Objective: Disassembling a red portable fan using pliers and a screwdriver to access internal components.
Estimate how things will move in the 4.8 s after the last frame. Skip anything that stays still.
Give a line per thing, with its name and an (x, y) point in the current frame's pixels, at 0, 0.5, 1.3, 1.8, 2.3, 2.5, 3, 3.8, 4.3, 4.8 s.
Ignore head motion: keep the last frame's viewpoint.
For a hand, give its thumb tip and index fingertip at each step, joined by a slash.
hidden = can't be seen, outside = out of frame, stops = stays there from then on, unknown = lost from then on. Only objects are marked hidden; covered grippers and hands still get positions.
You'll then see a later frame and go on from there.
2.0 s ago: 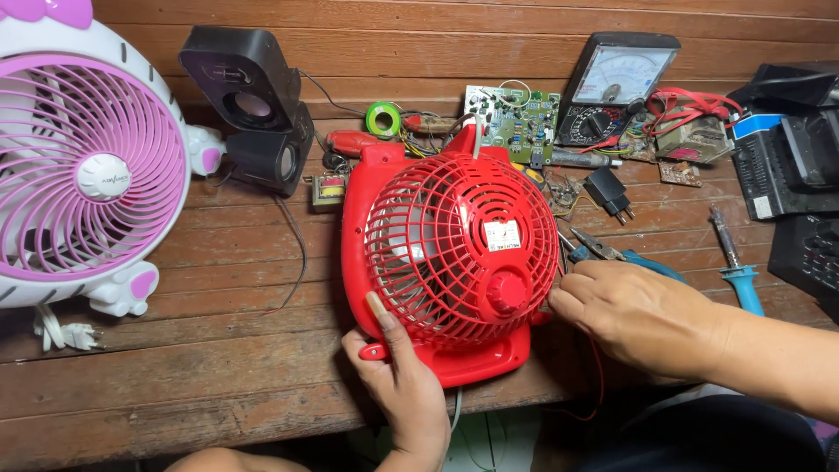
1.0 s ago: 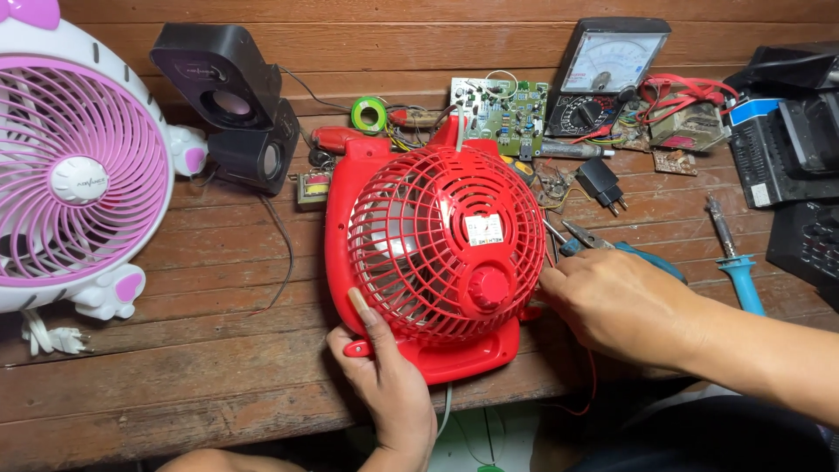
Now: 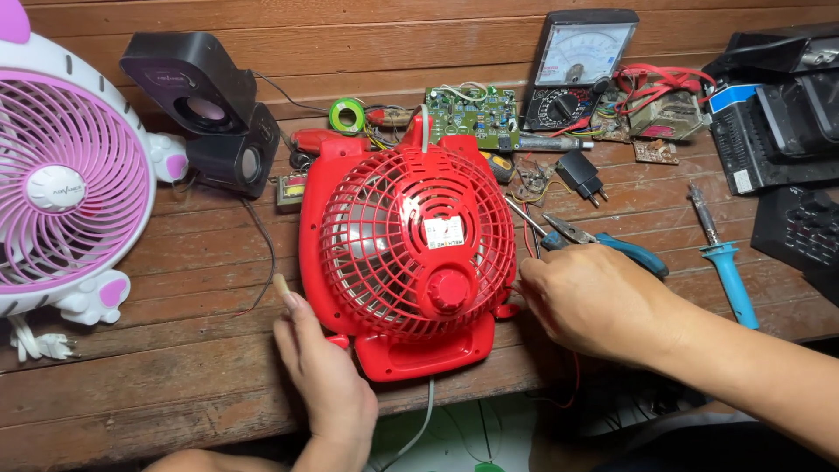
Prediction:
metal tweezers: hidden hidden hidden (520, 289) (524, 269) (525, 269) (527, 267) (542, 250) (543, 240) (546, 227)
left hand: (289, 300)/(285, 281) (308, 247)/(318, 234) (313, 208)/(352, 213) (308, 224)/(303, 205) (303, 235)/(289, 216) (306, 232)/(299, 211) (309, 233)/(301, 214) (310, 249)/(322, 228) (311, 250)/(331, 231) (310, 254)/(321, 234)
right hand: (530, 294)/(544, 288) (523, 297)/(542, 290) (525, 295)/(558, 306) (529, 295)/(557, 301) (532, 278)/(536, 276) (530, 275)/(542, 277) (529, 276)/(533, 259) (531, 262)/(536, 231) (537, 246)/(537, 230) (535, 238)/(544, 224)

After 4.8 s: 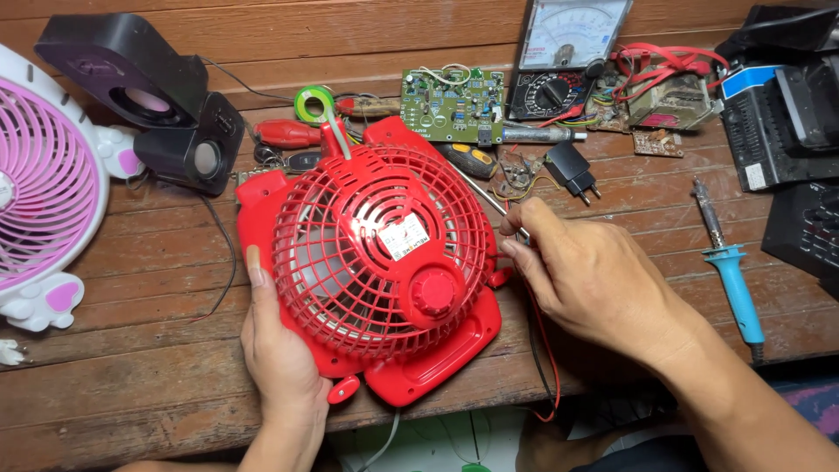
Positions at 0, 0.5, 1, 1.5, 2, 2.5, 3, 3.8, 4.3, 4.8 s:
metal tweezers: (523, 236) (520, 251) (532, 257) (529, 273) hidden hidden hidden hidden hidden hidden
left hand: (251, 268)/(274, 241) (256, 264)/(276, 238) (256, 263)/(282, 237) (258, 265)/(268, 236) (254, 266)/(271, 237) (257, 278)/(260, 252) (255, 271)/(263, 251) (257, 278)/(261, 253) (256, 274)/(257, 251) (264, 273)/(262, 244)
right hand: (510, 249)/(522, 232) (505, 265)/(515, 237) (548, 264)/(544, 256) (540, 279)/(542, 276) (528, 267)/(557, 272) (540, 286)/(570, 293) (528, 281)/(558, 286) (552, 288)/(558, 287) (540, 281)/(526, 257) (536, 268)/(541, 236)

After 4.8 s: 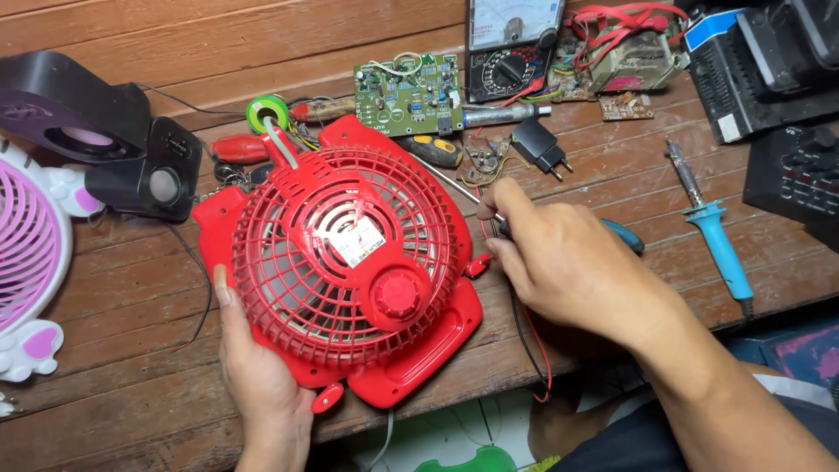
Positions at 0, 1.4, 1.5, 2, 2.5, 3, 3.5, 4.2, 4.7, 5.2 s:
metal tweezers: hidden (502, 250) (503, 250) (504, 249) (496, 251) (497, 219) (480, 235) (479, 237) (520, 166) (552, 172)
left hand: (219, 290)/(222, 260) (213, 284)/(222, 251) (212, 282)/(221, 253) (212, 280)/(225, 253) (213, 285)/(217, 259) (213, 285)/(216, 257) (213, 286)/(218, 259) (211, 284)/(220, 256) (214, 294)/(220, 265) (209, 264)/(214, 234)
right hand: (498, 247)/(498, 214) (501, 259)/(491, 235) (485, 264)/(505, 231) (502, 259)/(506, 243) (508, 260)/(516, 248) (499, 254)/(510, 238) (479, 259)/(497, 247) (484, 255)/(507, 247) (515, 183)/(534, 186) (554, 188)/(563, 160)

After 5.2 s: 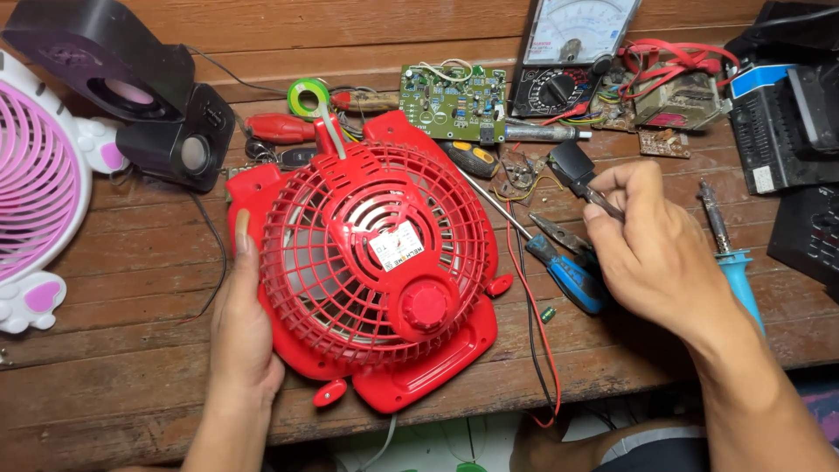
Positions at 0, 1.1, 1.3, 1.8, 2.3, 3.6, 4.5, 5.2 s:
metal tweezers: (596, 198) (524, 276) (521, 278) (520, 277) (519, 277) hidden hidden hidden
left hand: (245, 239)/(247, 209) (241, 301)/(249, 265) (240, 303)/(251, 264) (246, 304)/(253, 271) (245, 302)/(250, 273) (238, 302)/(241, 277) stops
right hand: (597, 214)/(609, 188) (542, 286)/(556, 286) (533, 289)/(564, 295) (534, 287)/(557, 293) (532, 287)/(563, 296) (545, 303)/(550, 302) (547, 287)/(558, 290) (538, 285)/(526, 282)

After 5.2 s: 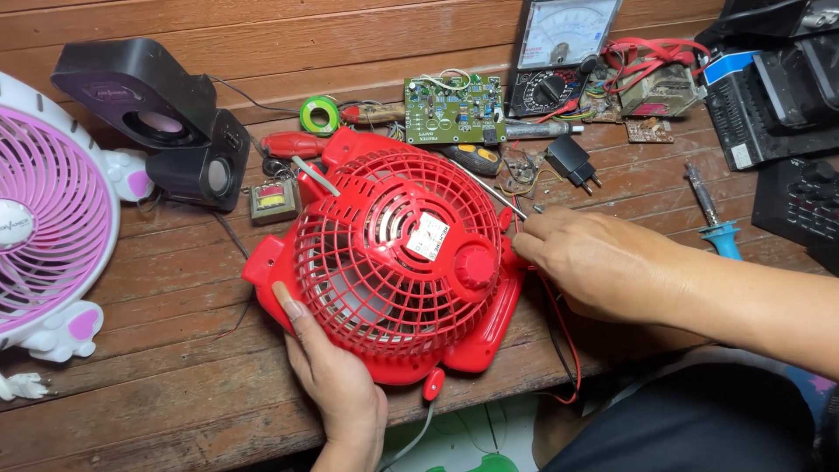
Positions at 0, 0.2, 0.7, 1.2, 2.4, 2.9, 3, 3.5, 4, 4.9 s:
left hand: (287, 307)/(276, 284) (289, 309)/(275, 286) (289, 309)/(274, 284) (292, 308)/(276, 283) (289, 309)/(277, 284) (291, 308)/(279, 283) (290, 308)/(278, 286) (291, 308)/(278, 283) (292, 308)/(281, 281) (242, 229)/(251, 216)
right hand: (553, 269)/(542, 267) (553, 273)/(567, 273) (552, 274)/(538, 270) (554, 274)/(536, 247) (561, 277)/(535, 253) (528, 268)/(531, 245) (552, 276)/(536, 255) (525, 266)/(530, 245) (555, 264)/(559, 251) (548, 271)/(540, 264)

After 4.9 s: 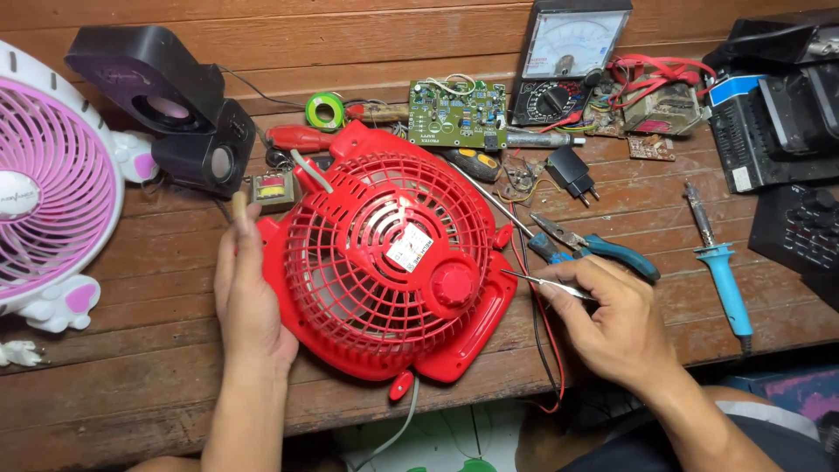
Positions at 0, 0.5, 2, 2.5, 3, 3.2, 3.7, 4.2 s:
metal tweezers: (551, 285) (550, 308) hidden hidden hidden hidden hidden hidden
left hand: (241, 219)/(253, 206) (249, 304)/(265, 302) (255, 321)/(268, 311) (261, 315)/(270, 314) stops
right hand: (541, 282)/(534, 275) (549, 311)/(548, 307) (540, 321)/(535, 315) (525, 302)/(547, 320) (508, 328)/(525, 315) (519, 311)/(556, 320) (521, 316)/(523, 323) (515, 305)/(553, 309)

